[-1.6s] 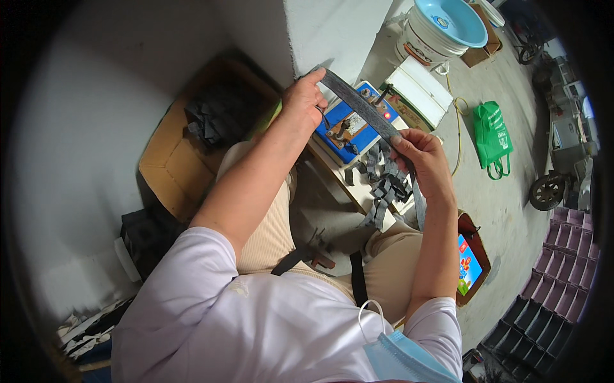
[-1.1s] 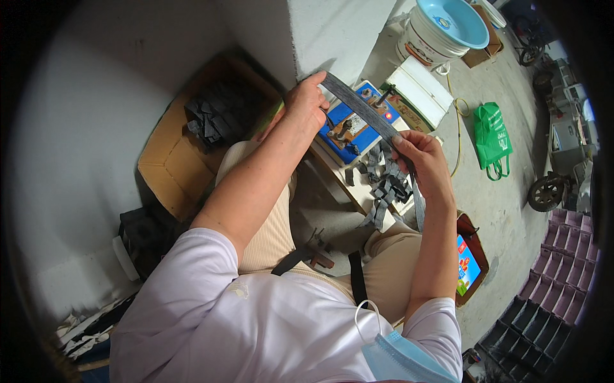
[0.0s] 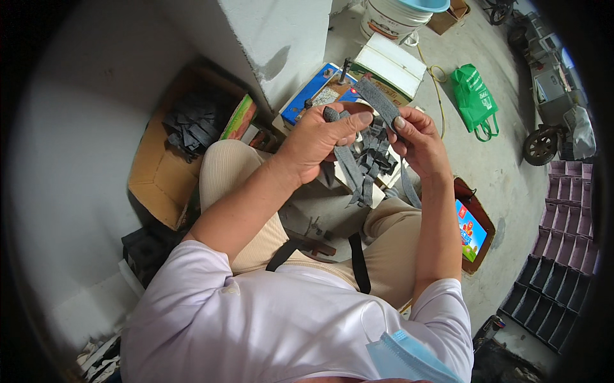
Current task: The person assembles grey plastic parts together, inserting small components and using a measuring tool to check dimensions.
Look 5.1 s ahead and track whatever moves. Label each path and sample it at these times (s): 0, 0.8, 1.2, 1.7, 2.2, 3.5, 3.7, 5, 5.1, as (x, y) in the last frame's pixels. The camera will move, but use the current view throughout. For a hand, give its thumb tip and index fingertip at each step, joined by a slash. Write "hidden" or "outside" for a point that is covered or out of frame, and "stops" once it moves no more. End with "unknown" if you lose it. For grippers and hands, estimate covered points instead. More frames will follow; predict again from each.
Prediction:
long grey fabric strap: (386, 107) (344, 99) (331, 94) (324, 93) (329, 90) (395, 167) (397, 185) (431, 135) (419, 130)
bunch of short grey fabric strips: (345, 158) (289, 95) (293, 94) (292, 94) (294, 91) (191, 115) (202, 114) hidden hidden
left hand: (369, 117)/(364, 117) (299, 64)/(293, 61) (287, 62)/(279, 71) (284, 63)/(278, 72) (281, 61)/(280, 68) (175, 98)/(175, 99) (184, 94)/(175, 102) (381, 166)/(379, 164) (389, 156)/(388, 155)
right hand: (399, 119)/(391, 119) (358, 109)/(354, 112) (342, 97)/(341, 102) (337, 95)/(337, 100) (337, 87)/(338, 92) (399, 161)/(388, 138) (403, 184)/(396, 170) (433, 135)/(430, 128) (431, 132)/(426, 126)

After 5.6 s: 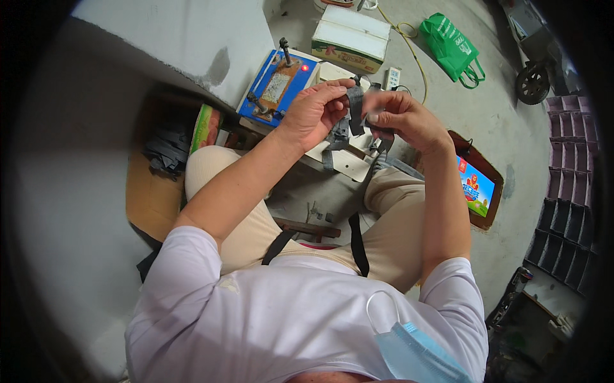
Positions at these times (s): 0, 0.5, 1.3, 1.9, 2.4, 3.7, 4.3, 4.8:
long grey fabric strap: (357, 105) (368, 98) (353, 96) (355, 98) (340, 78) (294, 76) (321, 68) (315, 71)
bunch of short grey fabric strips: hidden hidden hidden hidden hidden hidden (192, 58) (288, 135)
left hand: (342, 92)/(350, 82) (349, 108)/(356, 91) (339, 89)/(350, 86) (343, 84)/(354, 93) (318, 60)/(323, 65) (226, 66)/(229, 69) (193, 53)/(207, 55) (308, 79)/(301, 91)
right hand: (374, 115)/(370, 114) (382, 102)/(378, 102) (353, 83)/(350, 86) (351, 83)/(351, 87) (347, 93)/(343, 98) (306, 78)/(309, 87) (336, 72)/(333, 76) (336, 80)/(330, 80)

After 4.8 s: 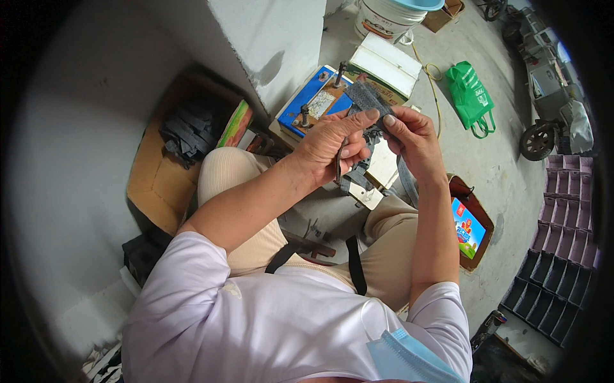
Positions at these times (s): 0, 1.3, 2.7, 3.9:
long grey fabric strap: (376, 105) (353, 103) (370, 118) (371, 124)
bunch of short grey fabric strips: (340, 158) (279, 97) (246, 81) hidden
left hand: (372, 113)/(361, 121) (284, 65)/(279, 75) (238, 68)/(223, 90) (342, 107)/(345, 122)
right hand: (389, 118)/(383, 116) (374, 115)/(373, 121) (380, 123)/(380, 129) (384, 132)/(378, 134)

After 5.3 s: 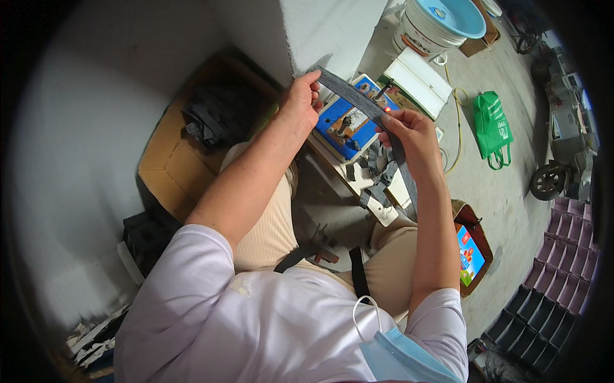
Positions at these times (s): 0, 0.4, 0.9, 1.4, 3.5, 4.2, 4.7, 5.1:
long grey fabric strap: (372, 111) (371, 113) (439, 150) (434, 190) (433, 166) (427, 177) (436, 168) (422, 159)
grey fabric scrap: hidden hidden hidden hidden hidden (382, 154) (317, 214) (317, 214)
left hand: (318, 71)/(311, 81) (317, 72)/(309, 80) (288, 70)/(281, 76) (218, 94)/(213, 92) (401, 164)/(399, 162) (392, 163)/(389, 162) (373, 172)/(369, 168) (390, 172)/(388, 171)
right hand: (387, 116)/(387, 119) (382, 117)/(381, 121) (444, 155)/(442, 150) (442, 189)/(438, 182) (439, 170)/(426, 159) (427, 176)/(423, 181) (441, 155)/(435, 156) (429, 160)/(425, 167)

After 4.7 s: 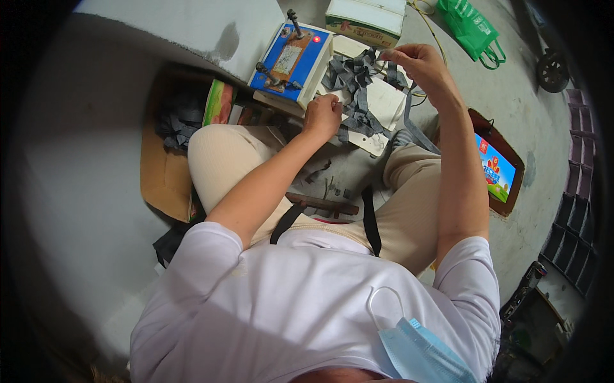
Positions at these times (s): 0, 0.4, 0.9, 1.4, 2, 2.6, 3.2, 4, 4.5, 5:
long grey fabric strap: (392, 71) (378, 70) (371, 81) (356, 58) (331, 49) (334, 54) (307, 50) (297, 44) (308, 50) (334, 45)
left hand: (341, 107)/(337, 104) (354, 98)/(352, 98) (360, 129)/(359, 128) (348, 81)/(343, 74) (322, 49)/(333, 47) (325, 50)/(340, 46) (242, 24)/(258, 19) (236, 44)/(241, 41) (234, 43)/(238, 41) (210, 44)/(218, 42)
right hand: (388, 54)/(386, 59) (379, 65)/(383, 75) (369, 55)/(361, 63) (359, 68)/(359, 75) (353, 68)/(341, 54) (350, 63)/(337, 52) (326, 65)/(326, 69) (311, 42)/(314, 50) (321, 52)/(322, 60) (348, 48)/(348, 53)

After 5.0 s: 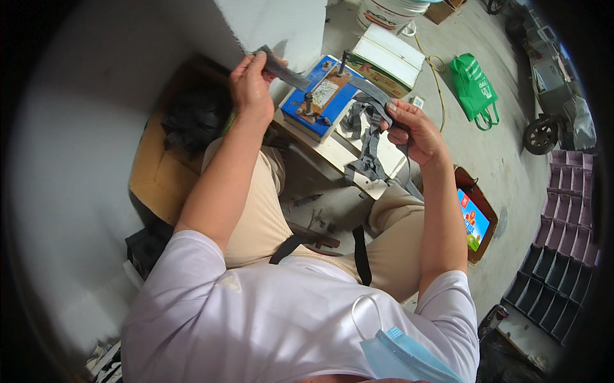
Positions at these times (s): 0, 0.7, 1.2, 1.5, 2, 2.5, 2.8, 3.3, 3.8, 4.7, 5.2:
long grey fabric strap: (380, 98) (392, 116) (379, 126) (376, 124) (349, 102) (333, 79) (326, 80) (324, 76) (320, 76) (322, 81) (358, 111)
short grey fabric strip: (283, 71) (203, 125) hidden hidden hidden hidden hidden hidden hidden hidden hidden
left hand: (262, 53)/(270, 54) (193, 94)/(197, 90) (373, 119)/(384, 118) (363, 113)/(370, 120) (316, 70)/(315, 78) (292, 59)/(290, 62) (291, 60)/(288, 63) (283, 58)/(280, 63) (281, 58)/(277, 64) (278, 58)/(275, 65) (269, 62)/(266, 68)
right hand: (391, 105)/(390, 109) (407, 126)/(395, 124) (395, 135)/(382, 134) (390, 135)/(379, 135) (360, 118)/(357, 116) (344, 91)/(342, 87) (338, 91)/(340, 97) (334, 87)/(339, 93) (330, 87)/(336, 95) (328, 93)/(331, 99) (360, 118)/(357, 121)

